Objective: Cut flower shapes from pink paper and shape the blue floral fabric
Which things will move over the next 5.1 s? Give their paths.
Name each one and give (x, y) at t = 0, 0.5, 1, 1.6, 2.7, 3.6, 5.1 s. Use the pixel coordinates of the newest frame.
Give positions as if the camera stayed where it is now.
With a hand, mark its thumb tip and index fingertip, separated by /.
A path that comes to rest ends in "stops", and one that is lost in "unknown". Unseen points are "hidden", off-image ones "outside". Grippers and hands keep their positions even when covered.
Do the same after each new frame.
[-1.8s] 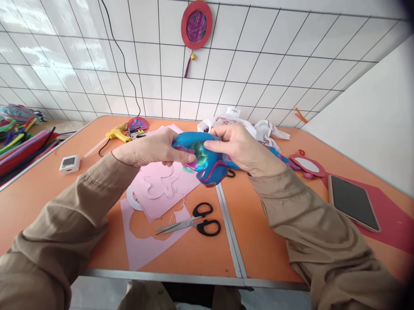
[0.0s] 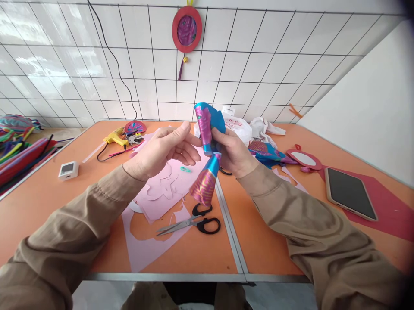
blue floral fabric piece: (208, 148) (202, 143) (199, 149) (196, 155) (196, 171) (192, 175) (190, 178)
left hand: (194, 115)/(199, 147) (202, 142)/(192, 148) (201, 141)/(193, 147) (199, 145)/(191, 151) (189, 144)/(192, 145) (191, 146)/(188, 157) (191, 155)/(190, 163)
right hand: (208, 127)/(208, 134) (199, 134)/(204, 137) (197, 140)/(201, 140) (198, 140)/(203, 139) (201, 147)/(200, 149) (202, 161)/(194, 164) (199, 149)/(197, 154)

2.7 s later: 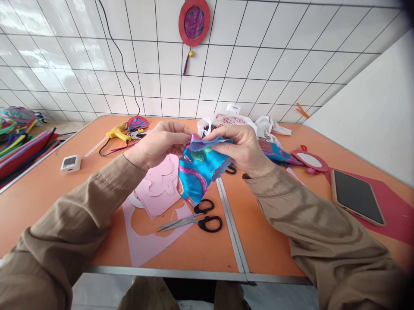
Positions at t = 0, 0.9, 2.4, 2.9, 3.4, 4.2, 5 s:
blue floral fabric piece: (200, 168) (195, 172) (193, 175) (200, 175) (196, 165) (199, 155) (208, 155)
left hand: (193, 141)/(196, 142) (195, 142)/(191, 153) (195, 152)/(193, 159) (201, 149)/(196, 158) (193, 141)/(189, 147) (191, 133)/(187, 139) (195, 135)/(188, 143)
right hand: (206, 144)/(204, 145) (206, 158)/(198, 160) (204, 145)/(201, 150) (193, 160)/(203, 164) (197, 166)/(194, 153) (198, 146)/(204, 144) (203, 136)/(209, 140)

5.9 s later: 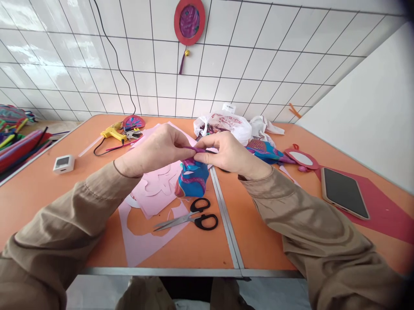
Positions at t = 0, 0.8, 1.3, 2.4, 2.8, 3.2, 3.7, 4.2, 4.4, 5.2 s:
blue floral fabric piece: (193, 174) (193, 171) (192, 172) (196, 137) (193, 139) (182, 125) (195, 138) (186, 133) (186, 133) (183, 131)
left hand: (194, 153)/(186, 160) (193, 151)/(183, 156) (193, 155)/(189, 160) (201, 133)/(204, 140) (196, 135)/(200, 140) (188, 123)/(187, 132) (200, 140)/(200, 148) (188, 130)/(190, 136) (190, 132)/(191, 139) (184, 130)/(188, 137)
right hand: (189, 157)/(193, 158) (196, 149)/(195, 149) (196, 147)/(198, 150) (196, 144)/(194, 152) (192, 149)/(188, 150) (197, 141)/(194, 144) (199, 128)/(211, 141) (202, 201)/(198, 195) (202, 221)/(188, 217) (202, 221)/(183, 215)

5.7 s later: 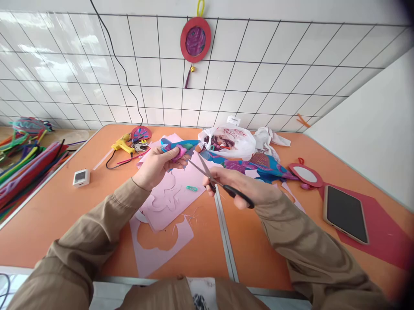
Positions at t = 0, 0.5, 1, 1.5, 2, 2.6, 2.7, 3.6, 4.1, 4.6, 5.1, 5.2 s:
large black-handled scissors: (214, 179) (217, 164) (215, 165) (214, 167) stops
left hand: (183, 147)/(183, 154) (174, 147)/(178, 148) (185, 153)/(186, 160) (185, 154)/(186, 163) (186, 155)/(186, 162) (184, 154)/(185, 161) (185, 154)/(185, 161) (184, 153)/(184, 159) stops
right hand: (236, 214)/(205, 186) (231, 171)/(211, 174) (225, 171)/(210, 176) (222, 175)/(211, 177) (218, 176)/(210, 176) (220, 177)/(211, 177) (218, 177)/(210, 177) (214, 179)/(209, 177) (219, 177)/(210, 179) (212, 179)/(208, 177) stops

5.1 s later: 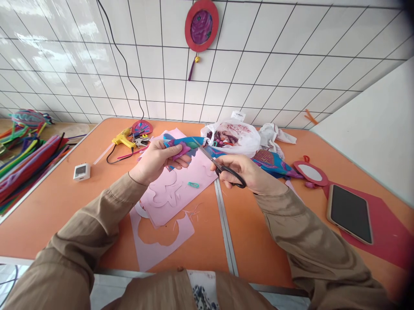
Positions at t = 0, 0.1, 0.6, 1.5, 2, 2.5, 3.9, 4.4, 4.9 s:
right hand: (214, 175)/(212, 172) (215, 174)/(212, 172) (224, 174)/(214, 174) (218, 174)/(213, 174) (218, 173)/(212, 173) (216, 175)/(214, 175) (223, 174)/(215, 176) (215, 175)/(214, 177) (213, 177)/(215, 177)

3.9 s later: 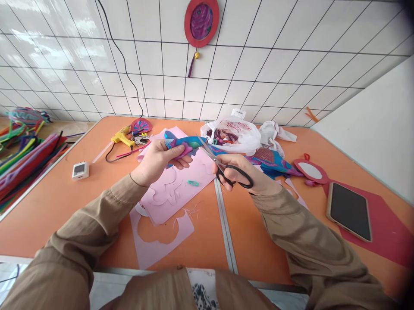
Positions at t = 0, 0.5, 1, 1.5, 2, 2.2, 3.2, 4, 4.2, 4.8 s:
right hand: (223, 171)/(215, 174) (214, 173)/(214, 175) (213, 174)/(215, 174) (213, 173)/(216, 175) (209, 177)/(214, 176) (215, 176)/(213, 176) (211, 175)/(215, 176) (209, 176)/(216, 177) (209, 176)/(216, 177) (214, 179)/(214, 179)

